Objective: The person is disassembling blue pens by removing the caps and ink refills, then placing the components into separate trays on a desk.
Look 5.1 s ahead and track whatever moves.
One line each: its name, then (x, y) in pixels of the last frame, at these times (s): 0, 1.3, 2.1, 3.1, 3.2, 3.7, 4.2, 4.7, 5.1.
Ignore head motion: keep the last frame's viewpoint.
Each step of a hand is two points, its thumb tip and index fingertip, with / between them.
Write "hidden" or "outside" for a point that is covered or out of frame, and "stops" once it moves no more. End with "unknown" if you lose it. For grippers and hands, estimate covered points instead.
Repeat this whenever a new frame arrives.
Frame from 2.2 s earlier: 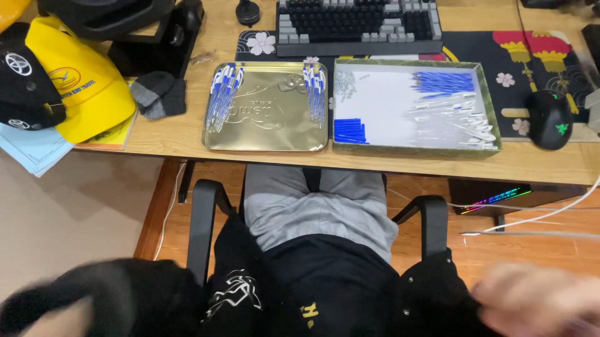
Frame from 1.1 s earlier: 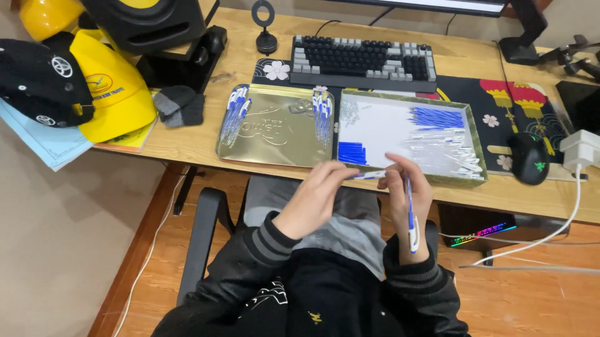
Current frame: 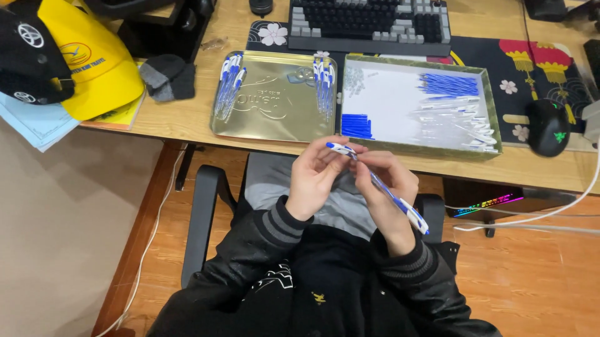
blue and white pen: (394, 198) (427, 171) (397, 127) (383, 163) (394, 156) (404, 146) (389, 77) (374, 113) (432, 94)
blue and white pen with clear barrel: (349, 153) (353, 161) (337, 163) (363, 123) (374, 111) (366, 108) (365, 78) (333, 90) (406, 64)
blue pen plunger cap: (331, 146) (383, 145) (372, 131) hidden hidden hidden hidden hidden hidden
blue ink refill: hidden hidden hidden hidden (353, 149) (351, 137) (336, 131) (327, 126) (424, 81)
left hand: (348, 156)/(349, 137) (352, 166)/(357, 153) (337, 157)/(338, 138) (342, 157)/(350, 153) (345, 159)/(352, 155) (344, 158)/(349, 152) (336, 150)/(341, 147) (331, 147)/(334, 144) (336, 150)/(346, 139)
right hand: (358, 162)/(360, 158) (399, 129)/(391, 134) (379, 112)/(375, 115) (352, 127)/(353, 124) (365, 116)/(363, 117) (361, 120)/(360, 116) (365, 89)/(371, 90) (334, 103)/(328, 110) (421, 75)/(415, 65)

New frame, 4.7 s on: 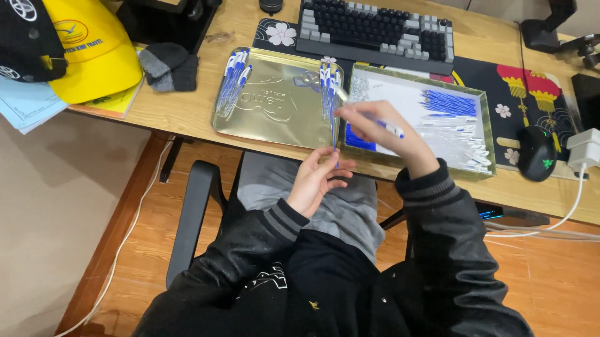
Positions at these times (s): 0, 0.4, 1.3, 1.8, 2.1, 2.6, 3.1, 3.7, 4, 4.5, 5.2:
blue and white pen: (382, 124) (437, 111) (481, 148) (520, 135) (496, 155) (438, 174) (400, 200) (416, 215) (390, 214) (387, 212) (384, 214)
blue and white pen with clear barrel: (344, 97) (416, 79) (457, 138) hidden hidden hidden hidden hidden hidden hidden hidden
blue and white pen with clear barrel: hidden hidden hidden hidden (236, 79) (247, 84) (365, 174) (348, 162) (346, 164) (346, 166) (356, 178)
blue pen plunger cap: hidden hidden hidden hidden hidden hidden hidden (332, 158) (324, 159) (327, 163) (363, 179)
blue ink refill: (334, 133) (431, 97) hidden hidden hidden hidden hidden hidden hidden hidden hidden
left hand: (336, 154)/(338, 151) (342, 158)/(352, 148) (348, 163)/(358, 154) (257, 101)/(254, 90) (243, 95)/(238, 99) (255, 101)/(245, 104) (357, 180)/(371, 167) (349, 167)/(353, 156) (349, 168)/(350, 152) (352, 169)/(355, 153) (357, 181)/(362, 170)
right hand: (344, 111)/(336, 116) (430, 91)/(424, 81) (473, 139)/(466, 139) (502, 114)/(496, 112) (476, 123)/(468, 120) (412, 151)/(407, 144) (379, 171)/(377, 162) (399, 184)/(373, 160) (360, 182)/(363, 166) (356, 177)/(356, 171) (362, 179)/(358, 170)

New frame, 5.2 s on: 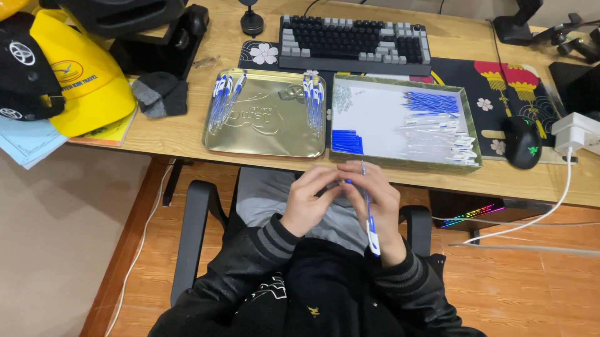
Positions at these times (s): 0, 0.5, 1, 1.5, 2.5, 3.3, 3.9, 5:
blue and white pen: (369, 213) (407, 186) (360, 175) (359, 174) (366, 180) (400, 163) (368, 104) (352, 103)
blue and white pen with clear barrel: (341, 182) (334, 169) (310, 155) (317, 173) (344, 134) (384, 129) (345, 100) (332, 95)
blue pen plunger cap: (348, 182) (391, 149) (353, 140) hidden hidden hidden hidden hidden
blue ink refill: hidden hidden hidden hidden hidden (343, 145) (330, 130) (330, 129)
left hand: (344, 184)/(346, 173) (334, 173)/(339, 162) (314, 159)/(316, 145) (315, 162)/(313, 141) (332, 169)/(336, 160) (330, 168)/(335, 161) (320, 161)/(327, 156) (319, 159)/(326, 155)
right hand: (345, 182)/(341, 174) (390, 150)/(384, 146) (340, 148)/(341, 145) (339, 150)/(340, 148) (335, 150)/(340, 145) (369, 131)/(372, 141) (348, 114)/(351, 118) (341, 110)/(340, 114)

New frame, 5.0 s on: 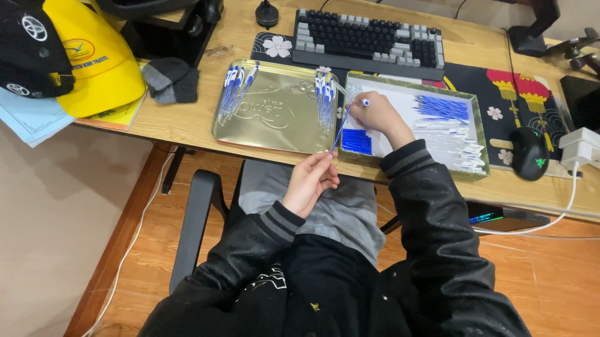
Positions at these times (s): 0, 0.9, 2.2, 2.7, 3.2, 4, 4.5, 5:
blue and white pen: (365, 103) (423, 123) (479, 173) (481, 173) (477, 172) (461, 182) (446, 198) (422, 219)
blue and white pen with clear barrel: (345, 94) (409, 97) (452, 162) (451, 159) (446, 159) hidden hidden hidden
blue and white pen with clear barrel: hidden hidden (248, 90) (248, 90) (248, 90) (245, 89) (285, 95) (375, 183)
blue ink refill: (341, 128) (423, 106) hidden hidden hidden hidden hidden hidden
left hand: (329, 157)/(337, 153) (325, 155)/(337, 151) (329, 158)/(340, 162) (289, 134)/(300, 134) (241, 122)/(239, 116) (246, 111)/(236, 116) (262, 122)/(259, 117) (345, 184)/(353, 173)
right hand: (354, 109)/(352, 113) (420, 108)/(416, 103) (461, 165)/(459, 159) (465, 166)/(462, 158) (461, 160)/(459, 153) (440, 164)/(439, 158) (425, 166)/(421, 156) (396, 180)/(395, 177)

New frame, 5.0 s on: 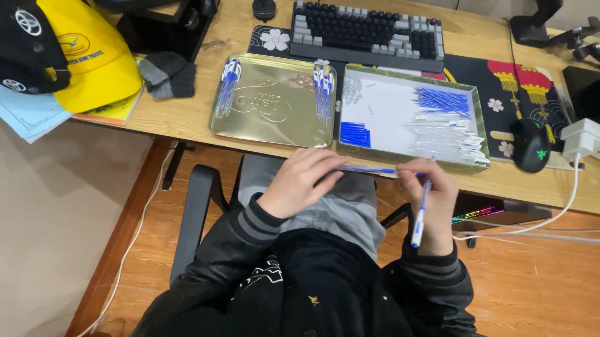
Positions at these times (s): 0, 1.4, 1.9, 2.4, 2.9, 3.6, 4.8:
blue and white pen: (422, 208) (410, 215) (375, 202) (379, 200) (383, 197) (390, 205) (363, 162)
blue and white pen with clear barrel: (373, 170) (338, 169) (344, 157) (343, 156) (332, 161) (355, 173) (334, 157)
blue pen plunger cap: hidden (334, 144) (315, 153) (319, 159) (329, 160) (365, 173) (360, 131)
left hand: (344, 173)/(351, 162) (339, 163)/(333, 140) (334, 159)/(325, 147) (338, 163)/(329, 153) (339, 164)/(335, 153) (352, 176)/(354, 167) (337, 161)/(343, 147)
right hand: (395, 169)/(394, 166) (402, 179)/(379, 157) (347, 171)/(350, 164) (348, 167)/(347, 162) (347, 170)/(345, 165) (364, 173)/(361, 169) (346, 141)/(346, 138)

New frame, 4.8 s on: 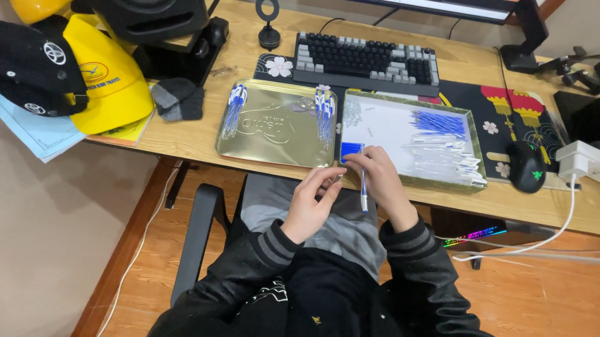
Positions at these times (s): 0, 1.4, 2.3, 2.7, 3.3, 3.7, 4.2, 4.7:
blue and white pen: (364, 183) (509, 168) (407, 228) (381, 198) (444, 154) (411, 118) (387, 115) (376, 141)
blue and white pen with clear barrel: (336, 179) (336, 211) (364, 187) (369, 153) (444, 93) (384, 85) (369, 116) (350, 124)
blue ink refill: hidden hidden hidden hidden (359, 158) (352, 150) (346, 145) (332, 150)
black computer mouse: (527, 167) (516, 155) (509, 154) stops
left hand: (339, 182)/(345, 169) (331, 175)/(333, 175) (329, 173)/(334, 177) (345, 185)/(352, 185) (343, 184)/(350, 181) (337, 179)/(344, 178) (332, 176)/(340, 174) (329, 173)/(337, 172)
right hand: (347, 163)/(347, 159) (506, 160)/(523, 146) (394, 191)/(392, 180) (351, 162)/(351, 158) (410, 115)/(401, 112) (376, 105)/(376, 116) (372, 132)/(379, 134) (337, 137)/(330, 137)

